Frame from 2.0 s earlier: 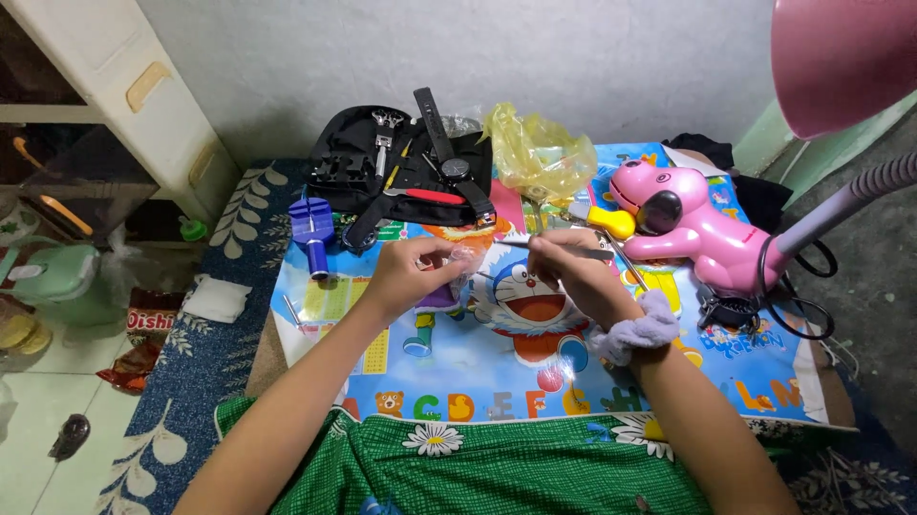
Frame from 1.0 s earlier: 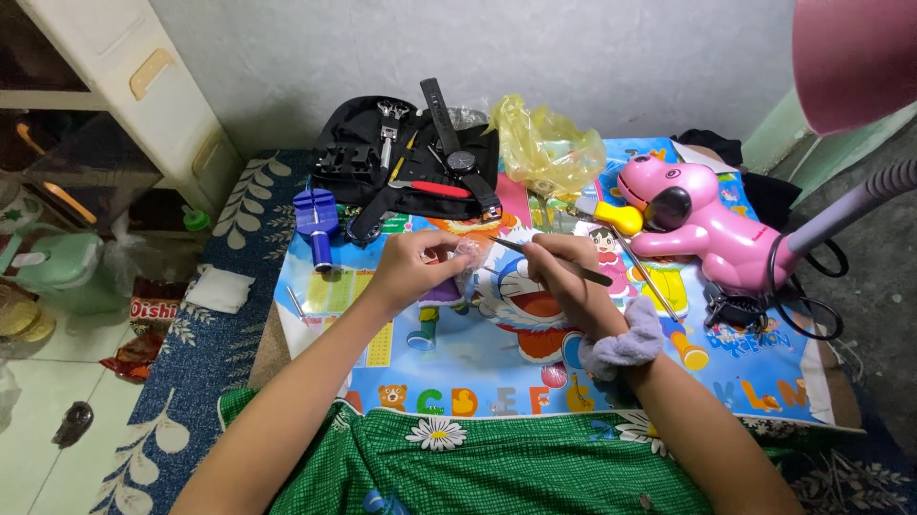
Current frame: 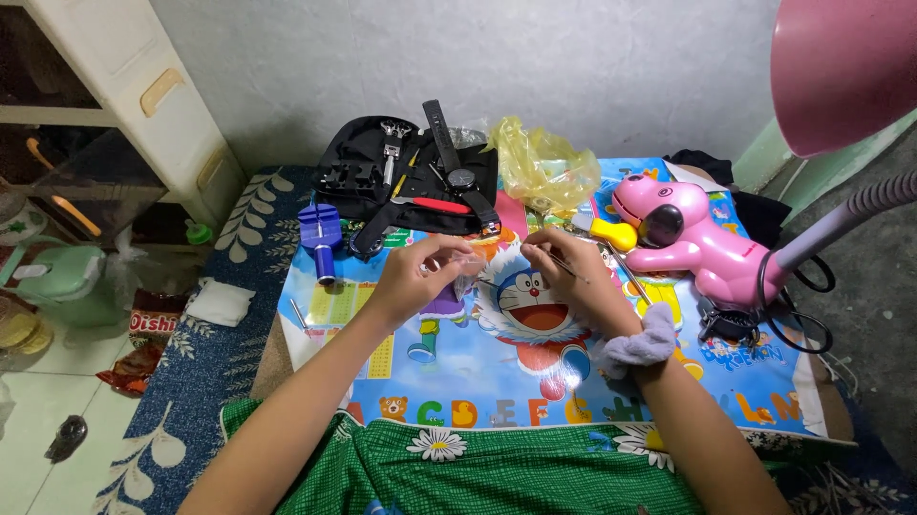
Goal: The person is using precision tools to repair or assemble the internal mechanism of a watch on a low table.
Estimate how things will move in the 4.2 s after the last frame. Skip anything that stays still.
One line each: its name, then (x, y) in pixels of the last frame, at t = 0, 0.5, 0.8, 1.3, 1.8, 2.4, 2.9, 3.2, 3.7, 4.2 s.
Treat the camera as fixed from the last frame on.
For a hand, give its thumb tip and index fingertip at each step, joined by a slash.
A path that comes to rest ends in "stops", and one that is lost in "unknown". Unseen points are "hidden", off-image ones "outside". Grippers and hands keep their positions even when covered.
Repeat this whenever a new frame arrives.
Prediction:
metal tweezers: (553, 257) (555, 241) (557, 236) (539, 258) (534, 266) (538, 265) (540, 267) (571, 242) (540, 251) (532, 284)
small clear plastic vial: (466, 270) (464, 273) (450, 248) (441, 245) (446, 250) (447, 254) (448, 248) (465, 264) (466, 267) (446, 248)
left hand: (462, 266)/(468, 252) (455, 261)/(465, 258) (444, 240)/(452, 242) (432, 234)/(440, 239) (441, 241)/(449, 243) (439, 241)/(440, 239) (442, 239)/(449, 237) (463, 253)/(468, 258) (461, 251)/(468, 258) (436, 237)/(447, 240)
right hand: (527, 247)/(520, 245) (536, 239)/(522, 234) (538, 240)/(524, 246) (522, 258)/(513, 275) (515, 263)/(521, 290) (521, 264)/(524, 291) (520, 266)/(523, 293) (559, 232)/(550, 270) (527, 246)/(530, 288) (503, 281)/(521, 310)

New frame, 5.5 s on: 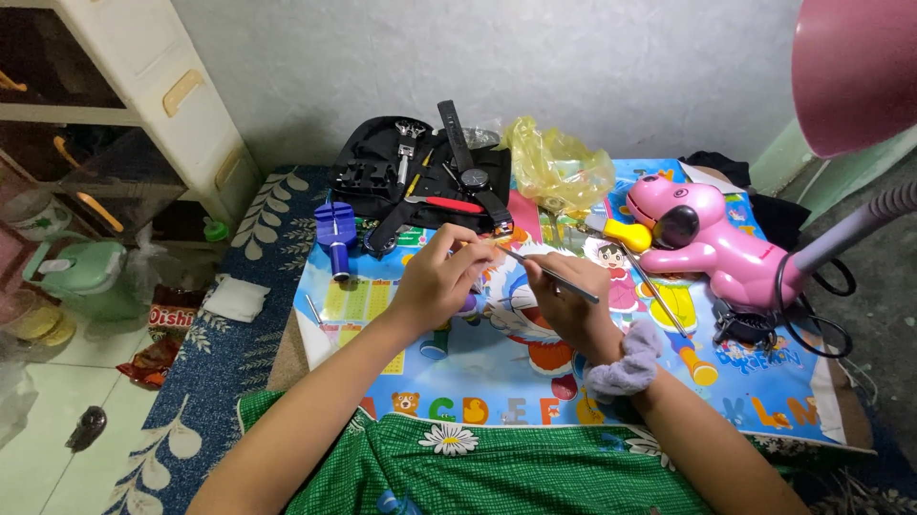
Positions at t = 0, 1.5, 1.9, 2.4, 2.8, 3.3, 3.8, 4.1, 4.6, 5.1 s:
metal tweezers: (547, 272) (570, 261) (566, 254) (558, 256) (556, 257) (543, 263) (544, 264) (545, 267) (524, 287) (496, 326)
left hand: (486, 257)/(491, 260) (481, 263)/(486, 243) (476, 254)/(485, 248) (488, 258)/(486, 257) (477, 248)/(477, 247) (479, 253)/(480, 250) (484, 261)/(483, 259) (486, 262)/(486, 261) (487, 266)/(489, 262) (477, 253)/(476, 249)
right hand: (527, 256)/(522, 264) (553, 246)/(548, 283) (541, 263)/(557, 298) (540, 251)/(548, 277) (533, 256)/(545, 274) (516, 270)/(542, 283) (516, 267)/(546, 288) (517, 268)/(544, 296) (509, 287)/(529, 301) (510, 295)/(514, 296)

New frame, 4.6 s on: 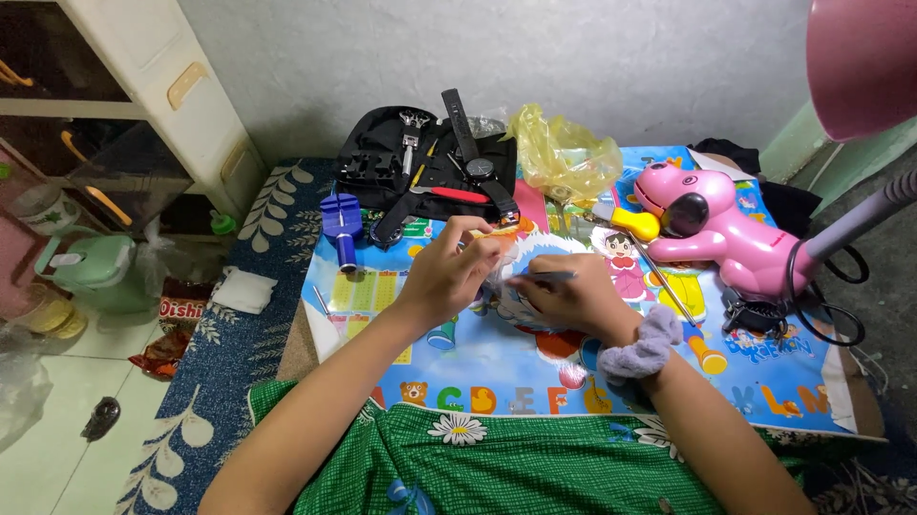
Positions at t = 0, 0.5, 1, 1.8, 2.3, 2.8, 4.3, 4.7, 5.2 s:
metal tweezers: (533, 278) (506, 317) (504, 317) (499, 318) (529, 260) (539, 240) (536, 264) (539, 267) (569, 266)
small clear plastic vial: (491, 266) (484, 252) (471, 237) (471, 236) (475, 241) (475, 245) (479, 256) (484, 258) (488, 262)
left hand: (496, 257)/(499, 252) (485, 244)/(484, 240) (467, 228)/(469, 228) (466, 227)/(466, 228) (474, 233)/(472, 235) (476, 235)/(474, 235) (480, 243)/(480, 244) (485, 246)/(485, 245) (488, 250)/(489, 250)
right hand: (518, 278)/(539, 292) (520, 287)/(523, 288) (501, 310)/(501, 309) (501, 313)/(504, 313) (541, 253)/(531, 240) (542, 244)/(530, 245) (521, 276)/(523, 272) (523, 277)/(529, 276) (537, 259)/(532, 248)

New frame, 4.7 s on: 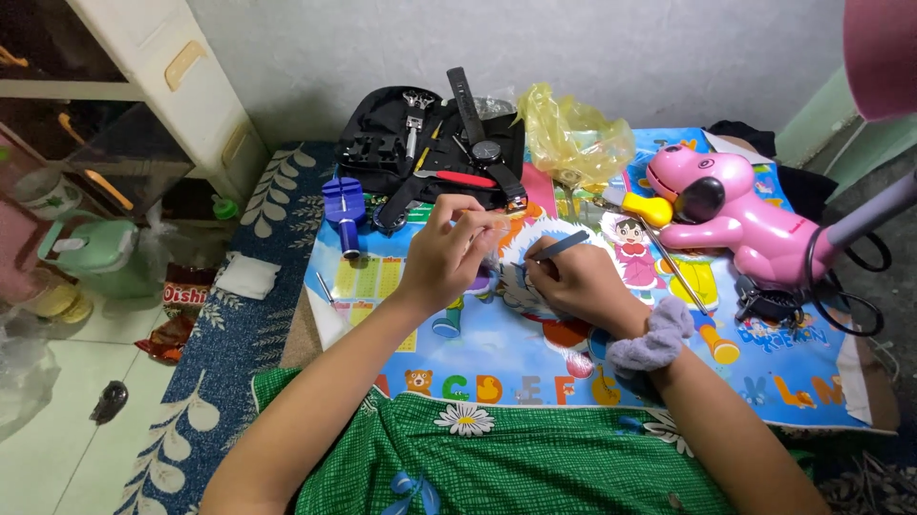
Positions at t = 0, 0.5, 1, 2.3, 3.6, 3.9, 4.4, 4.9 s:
metal tweezers: (547, 253) (580, 253) (568, 270) (556, 261) (618, 228) (589, 228) (544, 247) (521, 265)
small clear plastic vial: (491, 243) (496, 248) (492, 259) (491, 275) (502, 275) (495, 270) (466, 223) (474, 234)
left hand: (492, 231)/(492, 230) (496, 235)/(497, 235) (504, 256)/(512, 251) (513, 261)/(515, 264) (520, 255)/(525, 261) (509, 239)/(515, 244) (470, 208)/(471, 210) (479, 217)/(477, 222)
right hand: (531, 264)/(537, 263) (546, 245)/(541, 234) (533, 255)/(527, 250) (529, 256)/(516, 258) (589, 221)/(560, 238) (568, 225)/(545, 241) (524, 247)/(522, 258) (514, 268)/(501, 258)

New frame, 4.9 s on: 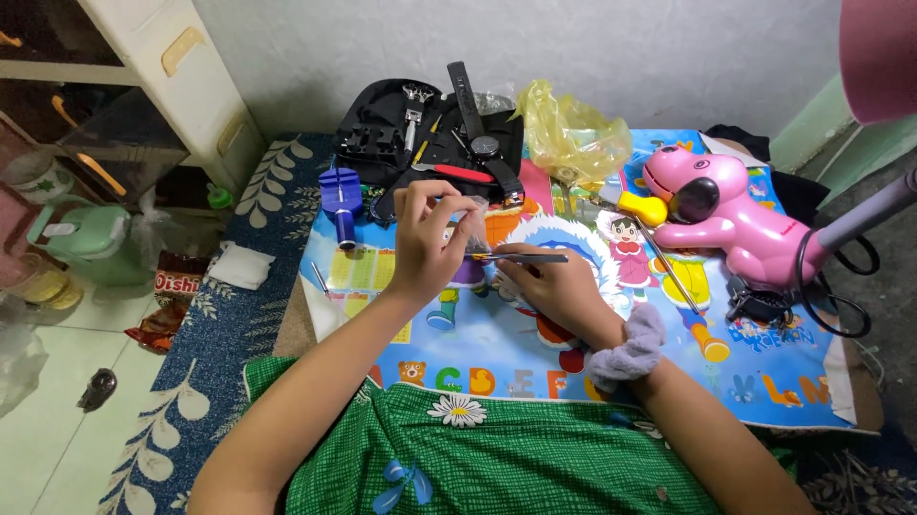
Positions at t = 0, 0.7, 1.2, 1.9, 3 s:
metal tweezers: (519, 257) (578, 243) (565, 252) (565, 245) (574, 230)
small clear plastic vial: (473, 226) (459, 227) (480, 255) (475, 247) (472, 242)
left hand: (478, 209)/(476, 214) (476, 216)/(476, 220) (501, 249)/(497, 250) (497, 252)/(496, 251) (474, 261)/(474, 234)
right hand: (511, 261)/(499, 251) (550, 222)/(533, 208) (535, 241)/(518, 228) (532, 242)/(520, 238) (544, 225)/(536, 232)

